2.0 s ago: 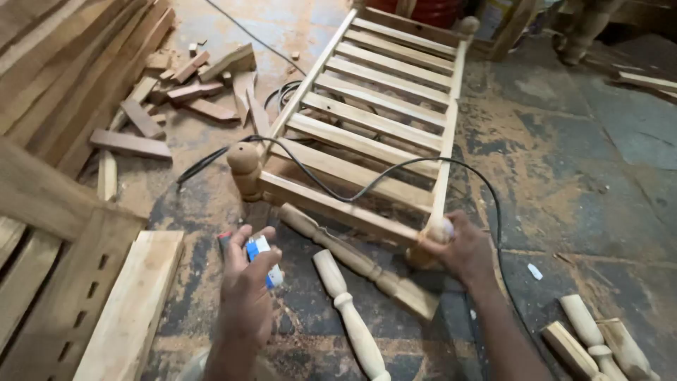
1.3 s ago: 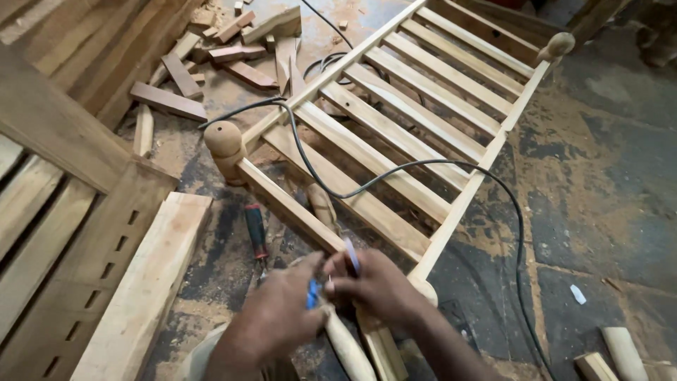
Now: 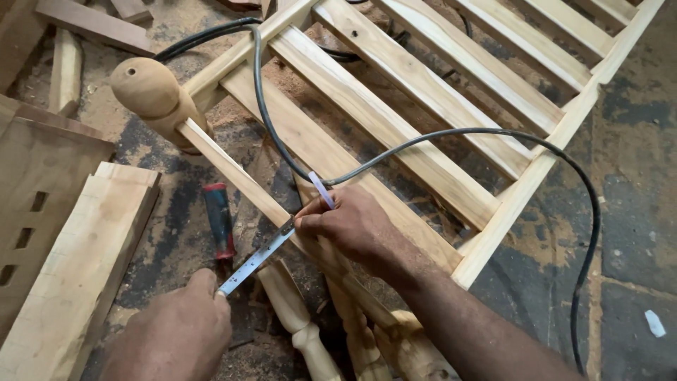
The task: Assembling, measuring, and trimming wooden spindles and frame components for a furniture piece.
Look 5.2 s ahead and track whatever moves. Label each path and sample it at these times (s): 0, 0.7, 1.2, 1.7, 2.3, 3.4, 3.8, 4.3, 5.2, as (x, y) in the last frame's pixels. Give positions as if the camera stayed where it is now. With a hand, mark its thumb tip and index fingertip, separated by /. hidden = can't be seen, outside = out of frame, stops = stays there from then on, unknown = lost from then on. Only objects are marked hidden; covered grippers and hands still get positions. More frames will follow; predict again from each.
slatted wooden frame: (391, 138) (391, 138) (391, 138) (391, 138) (391, 138) (391, 138) (391, 138) (391, 138) (491, 124)
white and blue tape measure: (227, 288) hidden hidden hidden outside stops
white and purple pen: (322, 192) (332, 235) (361, 273) (382, 301) (387, 348) (367, 337) outside (371, 364) (365, 354)
reddish-brown wood block: (97, 25) (97, 25) (97, 25) (192, 137) (360, 336) (317, 290) (325, 304) (329, 309) (327, 316)
left hand: (216, 295)/(205, 304) (276, 294)/(255, 249) (145, 50)/(146, 34) outside (338, 332)/(381, 304) (292, 277)/(307, 255) (293, 273)/(314, 253) (296, 274)/(317, 253) (287, 297)/(292, 269)
right hand: (302, 223)/(301, 227) (315, 260)/(335, 248) unknown

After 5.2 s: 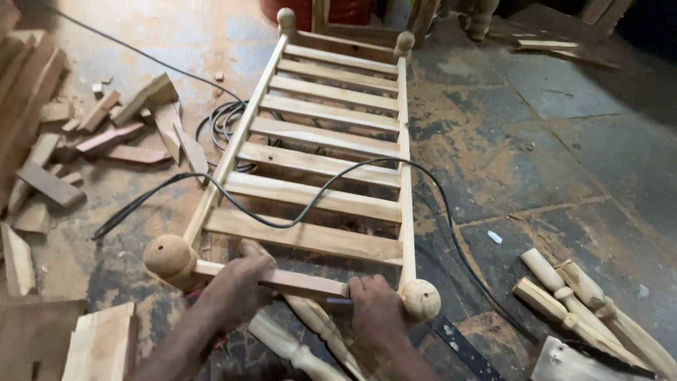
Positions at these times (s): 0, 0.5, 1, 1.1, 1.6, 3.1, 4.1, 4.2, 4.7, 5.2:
slatted wooden frame: (319, 153) (338, 130) (341, 189) stops
white and purple pen: (338, 302) (393, 235) (421, 360) outside outside outside outside stops
reddish-brown wood block: (299, 283) (356, 224) (326, 220) (307, 227) (325, 330) outside outside outside outside outside
pale turned wooden spindle: (296, 355) (296, 355) (296, 355) outside outside outside outside stops
left hand: (274, 297)/(267, 278) (316, 224)/(322, 223) (305, 243)/(294, 229) (296, 255)/(282, 246) (307, 371)/(285, 345) outside outside outside outside/(419, 380) outside
right hand: (358, 298)/(353, 286) (403, 227)/(396, 224) (419, 368)/(423, 361) outside outside outside outside outside outside outside

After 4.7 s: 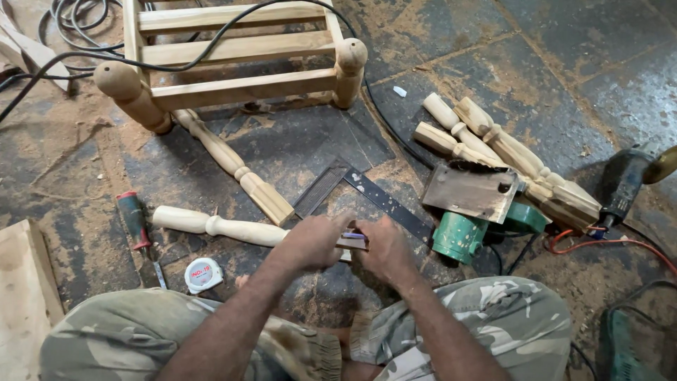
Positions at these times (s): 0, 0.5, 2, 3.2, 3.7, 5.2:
white and purple pen: (353, 236) (356, 234) (352, 286) hidden hidden hidden
reddish-brown wood block: (345, 242) (349, 240) (355, 247) (155, 152) (97, 149) (97, 149)
pale turned wooden spindle: (249, 232) (249, 232) (249, 232) (249, 232) (249, 232) (221, 229)
green circular saw: (476, 208) (476, 208) (476, 208) (476, 208) (476, 208) (348, 242)
left hand: (334, 246)/(347, 221) (340, 239)/(344, 229) (335, 247)/(355, 225) (163, 182)/(125, 161) (224, 199)/(210, 181) (276, 208)/(275, 205)
right hand: (355, 247)/(356, 225) (354, 247)/(356, 228) (343, 283)/(338, 264) (523, 337)/(507, 330) (598, 275)/(586, 277) (381, 266)/(370, 231)

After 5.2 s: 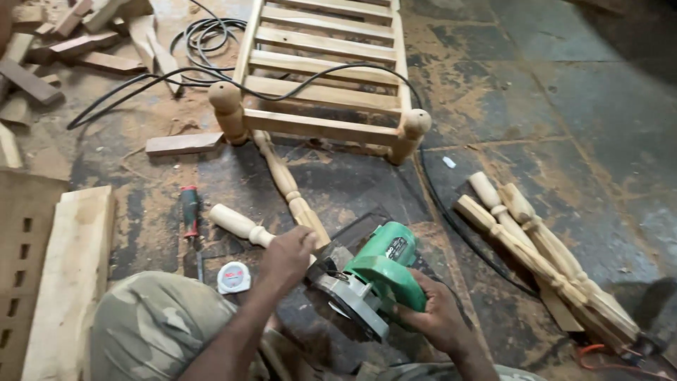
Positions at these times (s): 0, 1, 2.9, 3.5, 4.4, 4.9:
pale turned wooden spindle: (264, 239) (265, 250) (392, 233) (524, 292) (555, 282) (674, 376)
green circular saw: (370, 280) (359, 282) hidden outside outside outside
left hand: (315, 234)/(313, 232) (332, 251)/(336, 235) (401, 236)/(396, 226) (556, 294)/(539, 297) (595, 299)/(519, 255) (645, 342)/outside
right hand: (397, 310)/(392, 275) (375, 309)/(373, 285) unknown

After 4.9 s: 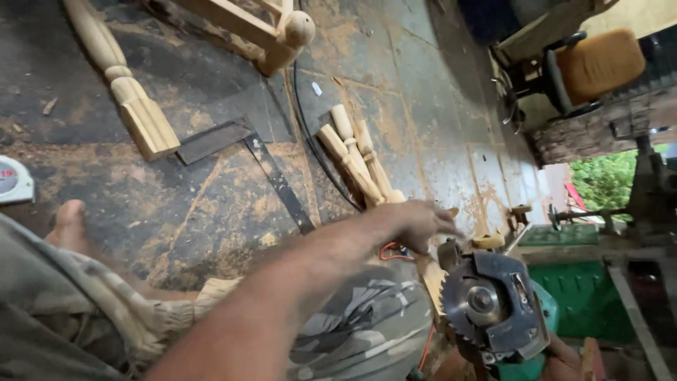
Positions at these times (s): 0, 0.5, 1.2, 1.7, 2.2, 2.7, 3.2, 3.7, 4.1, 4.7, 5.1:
pale turned wooden spindle: (428, 270) (412, 212) (422, 191) (398, 172) (390, 192) (404, 196) (395, 191) (391, 196) (399, 175) (399, 178) (376, 189)
green circular saw: (497, 312) (501, 316) (504, 320) (514, 310) (544, 303) (559, 315) (553, 308) (553, 314) (517, 311) (505, 300) (516, 287)
left hand: (421, 249)/(459, 235) (411, 252)/(443, 242) (414, 262)/(455, 261) (405, 260)/(443, 256) (403, 276)/(429, 255) (424, 302)/(456, 280) (414, 294)/(447, 269) (427, 296)/(508, 204) (430, 291)/(487, 222) (404, 274)/(443, 251) (397, 280)/(426, 251)

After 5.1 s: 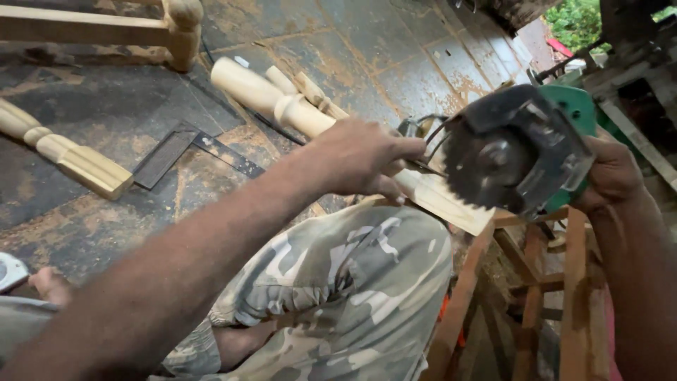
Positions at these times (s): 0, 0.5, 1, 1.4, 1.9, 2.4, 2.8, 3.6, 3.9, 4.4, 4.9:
pale turned wooden spindle: (333, 133) (330, 142) (324, 145) (323, 145) (321, 139) stops
green circular saw: (518, 151) (532, 148) (527, 148) (525, 150) (523, 146) (519, 146) (515, 148) (512, 152) (511, 150) (510, 147) (514, 142)
left hand: (402, 202)/(417, 163) (405, 210)/(420, 143) (404, 212)/(409, 167) (407, 210)/(420, 132) (417, 155)/(412, 142) (406, 153)/(404, 144) (406, 150)/(403, 136) (403, 148)/(405, 126) (400, 147)/(400, 122) (394, 150)/(416, 93) (397, 148)/(406, 87)
right hand: (570, 136)/(544, 122) (585, 137)/(565, 142) (585, 139)/(566, 144) (578, 131)/(559, 122) (580, 126)/(570, 144) (572, 129)/(561, 132) (566, 127)/(551, 111) (561, 129)/(545, 109) (562, 127)/(549, 109) (563, 125)/(545, 105) (566, 123)/(555, 118)

